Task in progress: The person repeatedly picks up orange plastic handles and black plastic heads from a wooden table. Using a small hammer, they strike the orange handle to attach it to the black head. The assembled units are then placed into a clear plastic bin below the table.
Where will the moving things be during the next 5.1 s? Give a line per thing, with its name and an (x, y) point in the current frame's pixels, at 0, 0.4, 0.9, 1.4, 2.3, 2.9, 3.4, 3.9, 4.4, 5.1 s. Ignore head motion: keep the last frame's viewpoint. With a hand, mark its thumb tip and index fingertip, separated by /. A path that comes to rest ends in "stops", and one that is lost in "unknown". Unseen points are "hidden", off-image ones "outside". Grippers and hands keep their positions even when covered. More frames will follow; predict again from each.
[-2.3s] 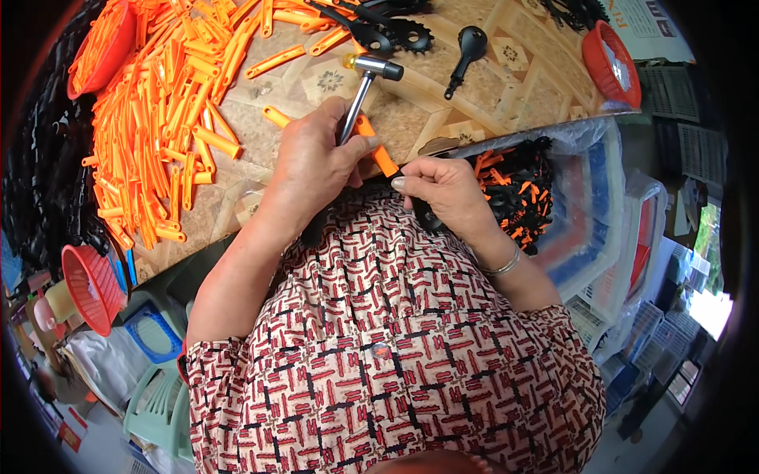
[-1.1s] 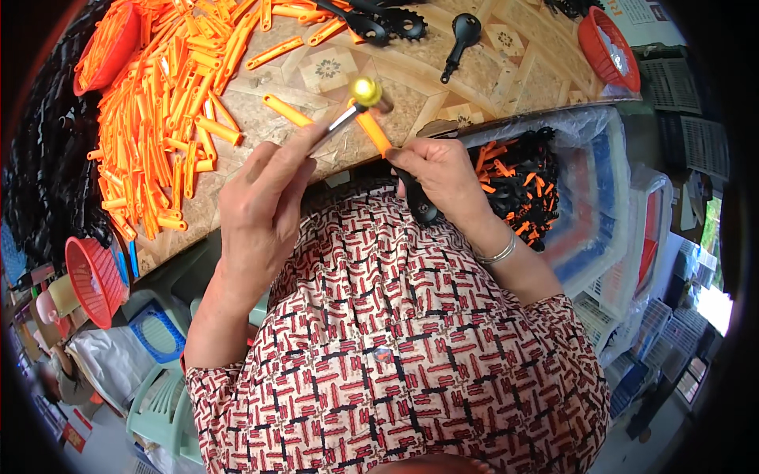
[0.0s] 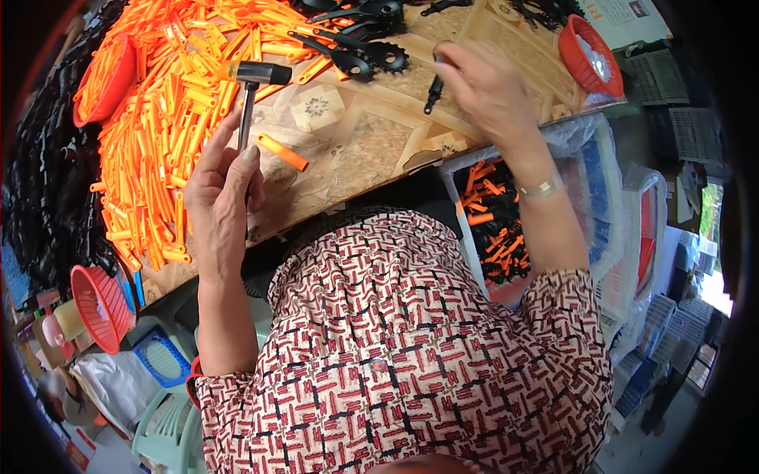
small hammer: (245, 123) (241, 93) (275, 101) (358, 148) (315, 105) (302, 173) (211, 116) (231, 81) (317, 54) (226, 64)
black utensil with orange handle base: hidden (385, 18) (398, 175) (395, 193) (392, 192) (390, 194) hidden hidden hidden hidden
orange handle cover: (268, 91) (268, 91) (314, 116) (363, 178) (363, 160) (362, 166) hidden hidden hidden hidden
black pasta server with orange handle base: hidden hidden hidden hidden hidden (329, 58) (329, 58) (343, 54) (364, 130) (360, 110)
left hand: (251, 149)/(240, 117) (249, 109)/(242, 98) (295, 130)/(294, 122) (346, 172)/(345, 161) (308, 153)/(305, 115) (277, 210)/(286, 176) (240, 134)/(239, 126) (244, 98)/(239, 94) (319, 79)/(308, 69) (235, 80)/(220, 79)
right hand: (441, 68)/(441, 53) (386, 37)/(393, 28) (408, 190)/(412, 177) (399, 186)/(397, 208) (385, 183)/(389, 210) (385, 190)/(384, 209) (490, 95)/(493, 84) (367, 56)/(370, 50) (404, 144)/(395, 123) (387, 121)/(393, 114)

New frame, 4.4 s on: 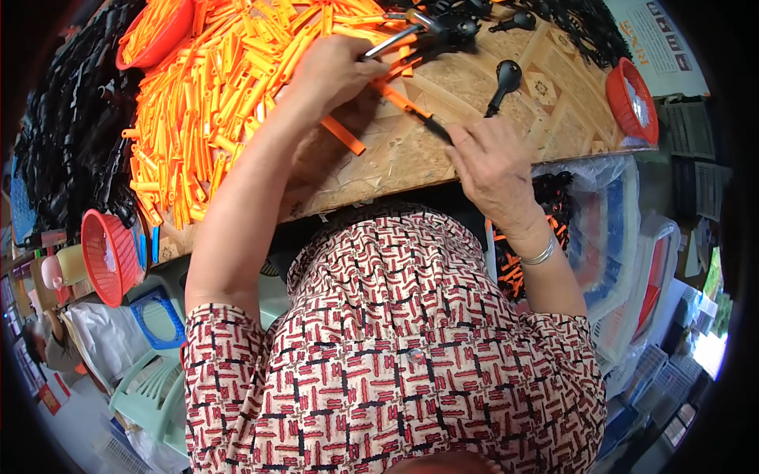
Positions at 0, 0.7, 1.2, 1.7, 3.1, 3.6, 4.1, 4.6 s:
small hammer: (385, 45) (293, 35) (281, 45) (326, 75) (306, 81) (399, 126) (395, 130) (407, 133)
black pasta server with orange handle base: (435, 127) (436, 108) (466, 117) (456, 155) (430, 182) (434, 190) stops
orange handle cover: hidden hidden hidden hidden (332, 78) (411, 153) (405, 155) (416, 156)
left hand: (384, 69)/(372, 58) (300, 52)/(283, 48) (305, 68)/(294, 61) (322, 101)/(308, 89) (330, 107)/(327, 105) (417, 160)/(411, 151) (416, 163)/(411, 164) (423, 167)/(416, 167)
right hand: (458, 150)/(454, 128) (447, 124)/(454, 118) (470, 147)/(476, 132) (460, 164)/(461, 149) (439, 191)/(426, 195) (431, 198)/(416, 199) stops

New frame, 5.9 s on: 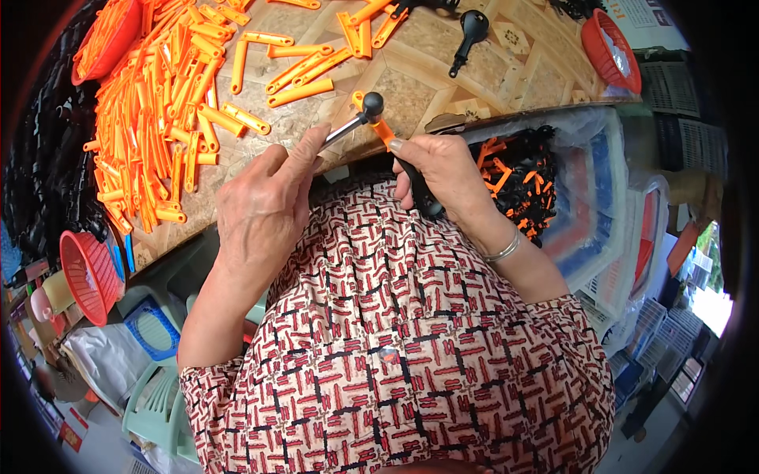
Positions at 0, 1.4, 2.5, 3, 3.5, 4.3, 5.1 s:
small hammer: (338, 134) (323, 73) (200, 83) (268, 70) (374, 95) (400, 98) (353, 124)
black utensil with orange handle base: hidden hidden outside (418, 94) (407, 143) (412, 154) (406, 153)
orange handle cover: (301, 92) (301, 92) (301, 92) (273, 83) (378, 123) (390, 130) (378, 122)
left hand: (304, 167)/(322, 128) (314, 94)/(298, 84) (223, 103)/(219, 104) (264, 95)/(249, 90) (355, 120)/(348, 106) (373, 119)/(369, 103) (306, 166)/(328, 131)
right hand: (392, 141)/(395, 171) (487, 66)/(487, 56) outside (416, 101)/(409, 97) (415, 150)/(406, 135) (408, 139)/(402, 137) (401, 140)/(404, 141)

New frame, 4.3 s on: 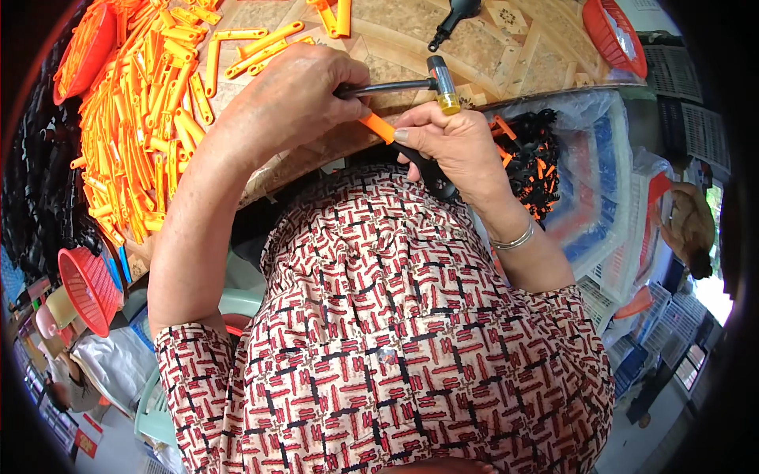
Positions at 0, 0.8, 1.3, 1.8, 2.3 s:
small hammer: (385, 87) (329, 121) (219, 109) (186, 84) (222, 36)
black utensil with orange handle base: (401, 146) (395, 145) (474, 157) hidden hidden
orange handle cover: (375, 123) (363, 113) (436, 142) hidden hidden
left hand: (357, 112)/(352, 94) (284, 170)/(300, 133) (215, 151)/(206, 114) (217, 112)/(202, 53) (221, 50)/(216, 42)
right hand: (396, 131)/(390, 128) (389, 131)/(393, 132) (471, 153)/(472, 150) outside outside

